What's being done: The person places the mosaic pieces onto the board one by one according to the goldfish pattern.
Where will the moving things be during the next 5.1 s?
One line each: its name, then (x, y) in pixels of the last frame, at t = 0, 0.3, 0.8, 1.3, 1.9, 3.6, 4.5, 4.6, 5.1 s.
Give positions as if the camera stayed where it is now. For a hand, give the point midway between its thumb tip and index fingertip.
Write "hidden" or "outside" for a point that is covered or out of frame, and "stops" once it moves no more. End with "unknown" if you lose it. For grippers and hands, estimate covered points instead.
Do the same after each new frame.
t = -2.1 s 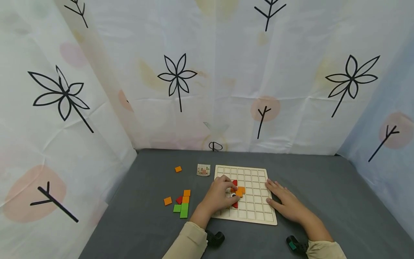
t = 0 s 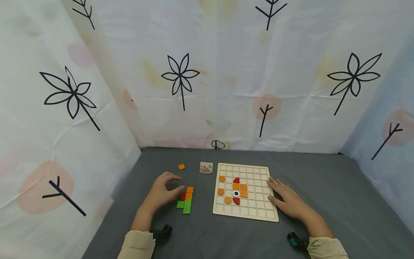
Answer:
orange square tile: (172, 197) (172, 197) (171, 197) (191, 188) (240, 194) (244, 201) stops
left hand: (182, 186) (171, 196) (170, 200) (191, 191) (239, 197) (244, 203) (244, 199) (242, 197) (213, 180)

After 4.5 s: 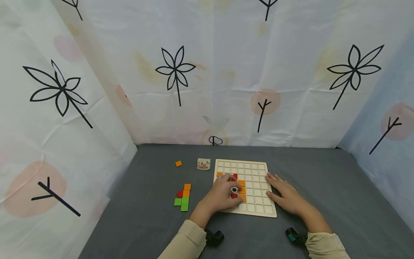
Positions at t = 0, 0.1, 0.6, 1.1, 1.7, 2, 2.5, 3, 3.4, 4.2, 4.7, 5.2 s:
orange square tile: (187, 187) (187, 187) (187, 187) (187, 187) (188, 187) (188, 185) (188, 185) (189, 182) (190, 181) (208, 172) (241, 180) (250, 185)
left hand: (242, 195) (240, 194) (211, 177) (185, 181) (184, 186) (184, 186) (184, 185) (185, 183) (187, 182) (206, 176) (240, 182) (249, 186)

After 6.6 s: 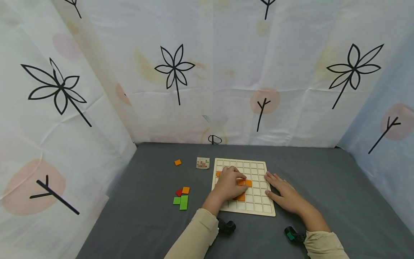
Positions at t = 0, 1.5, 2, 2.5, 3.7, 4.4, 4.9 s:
orange square tile: (186, 190) (186, 190) (186, 190) (186, 190) (191, 187) (234, 184) (250, 189)
left hand: (247, 183) (187, 187) (186, 191) (186, 192) (191, 189) (234, 188) (251, 191)

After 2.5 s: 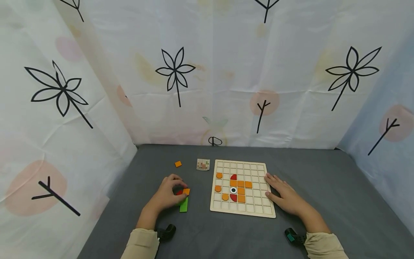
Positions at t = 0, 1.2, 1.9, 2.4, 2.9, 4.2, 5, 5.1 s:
orange square tile: (186, 191) (191, 188) (234, 186) (250, 190) stops
left hand: (186, 193) (191, 191) (235, 189) (251, 193) (251, 193) (209, 181) (176, 161) (176, 162)

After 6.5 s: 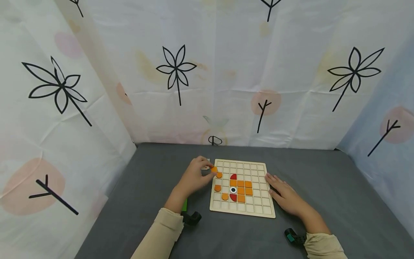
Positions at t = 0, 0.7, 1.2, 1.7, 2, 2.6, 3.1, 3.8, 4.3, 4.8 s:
orange square tile: (214, 170) (250, 192) (250, 199) stops
left hand: (214, 172) (250, 196) (250, 201) (250, 201) (250, 201) (250, 199) (249, 198) (230, 187) (190, 180) (180, 189)

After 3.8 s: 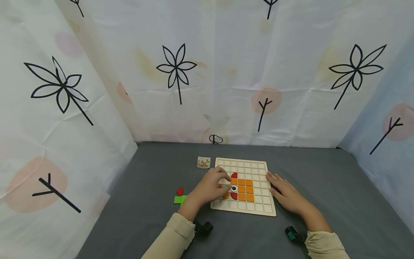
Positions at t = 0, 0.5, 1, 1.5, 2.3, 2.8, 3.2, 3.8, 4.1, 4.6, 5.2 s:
red quarter-circle tile: (180, 191) (180, 192) (180, 193) (180, 191) (181, 190) (181, 189) (182, 189) (195, 182) (222, 182) (254, 192) (260, 199)
left hand: (230, 186) (190, 179) (181, 187) (182, 192) (182, 193) (182, 193) (183, 192) (197, 186) (224, 186) (256, 195) (263, 202)

